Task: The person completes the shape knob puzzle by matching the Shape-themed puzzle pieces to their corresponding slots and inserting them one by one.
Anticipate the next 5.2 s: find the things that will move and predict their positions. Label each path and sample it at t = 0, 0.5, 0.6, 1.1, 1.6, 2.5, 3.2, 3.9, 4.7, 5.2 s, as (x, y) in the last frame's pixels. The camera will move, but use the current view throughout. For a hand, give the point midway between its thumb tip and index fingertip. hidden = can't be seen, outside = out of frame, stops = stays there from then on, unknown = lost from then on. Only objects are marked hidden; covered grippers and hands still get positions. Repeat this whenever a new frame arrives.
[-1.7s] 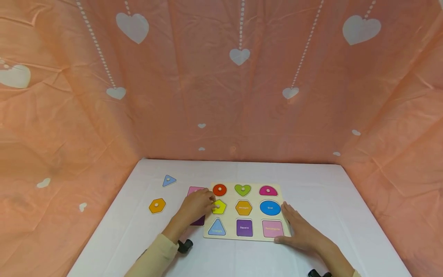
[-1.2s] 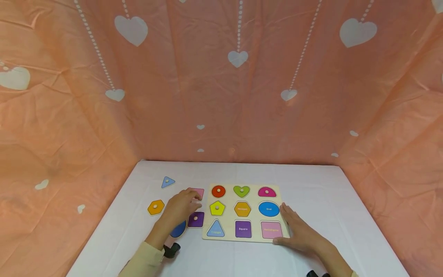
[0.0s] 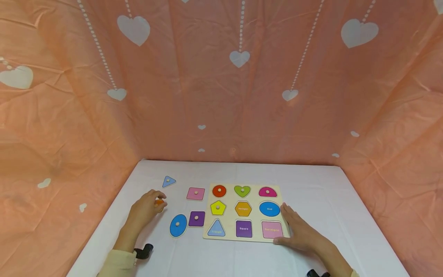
orange hexagon puzzle piece: (158, 205) (157, 206) (157, 206) (157, 206) (157, 207) (160, 205) (173, 201) (189, 200) (208, 201) (218, 202)
left hand: (163, 203) (156, 205) (155, 205) (154, 207) (153, 207) (156, 206) (169, 203) (186, 200) (205, 201) (215, 202)

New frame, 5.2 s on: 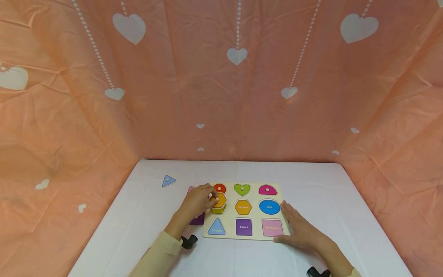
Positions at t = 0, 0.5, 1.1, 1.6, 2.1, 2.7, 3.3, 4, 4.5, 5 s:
orange hexagon puzzle piece: (217, 201) (227, 202) (237, 205) (242, 207) stops
left hand: (215, 201) (223, 203) (234, 205) (239, 206) (240, 206) (241, 207) (239, 207) (225, 208) (207, 207) (191, 210)

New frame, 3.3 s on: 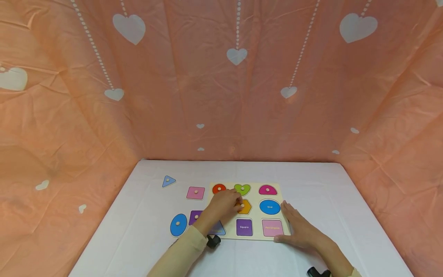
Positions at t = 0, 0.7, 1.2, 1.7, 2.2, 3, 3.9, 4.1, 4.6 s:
left hand: (239, 207) (226, 208) (207, 208) (192, 211) (181, 214) (175, 225) stops

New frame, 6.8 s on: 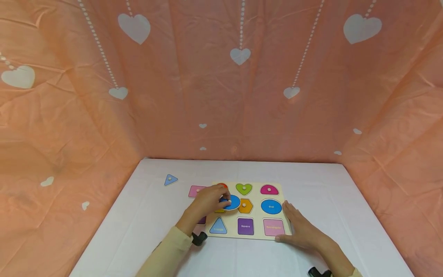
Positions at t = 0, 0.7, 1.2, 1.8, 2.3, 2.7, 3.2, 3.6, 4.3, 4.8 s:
blue oval puzzle piece: (230, 202) (243, 202) (253, 204) (264, 206) (269, 207) stops
left hand: (227, 204) (241, 204) (250, 204) (260, 208) (266, 209) (268, 209) (269, 208) (269, 207) (268, 207) (259, 203)

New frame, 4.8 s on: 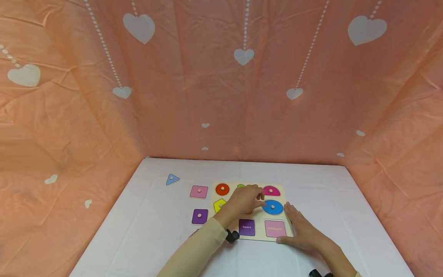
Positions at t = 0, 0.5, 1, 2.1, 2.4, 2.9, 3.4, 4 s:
left hand: (261, 204) (244, 196) (224, 190) (187, 181) (179, 179) (170, 179) stops

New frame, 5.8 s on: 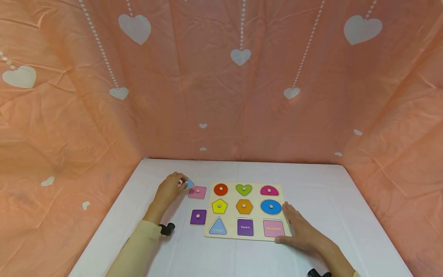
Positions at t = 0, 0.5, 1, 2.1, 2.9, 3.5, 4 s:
light blue triangle puzzle piece: (188, 184) (195, 192) (201, 200) (214, 219) (217, 227) stops
left hand: (184, 184) (192, 191) (198, 200) (210, 218) (215, 226) stops

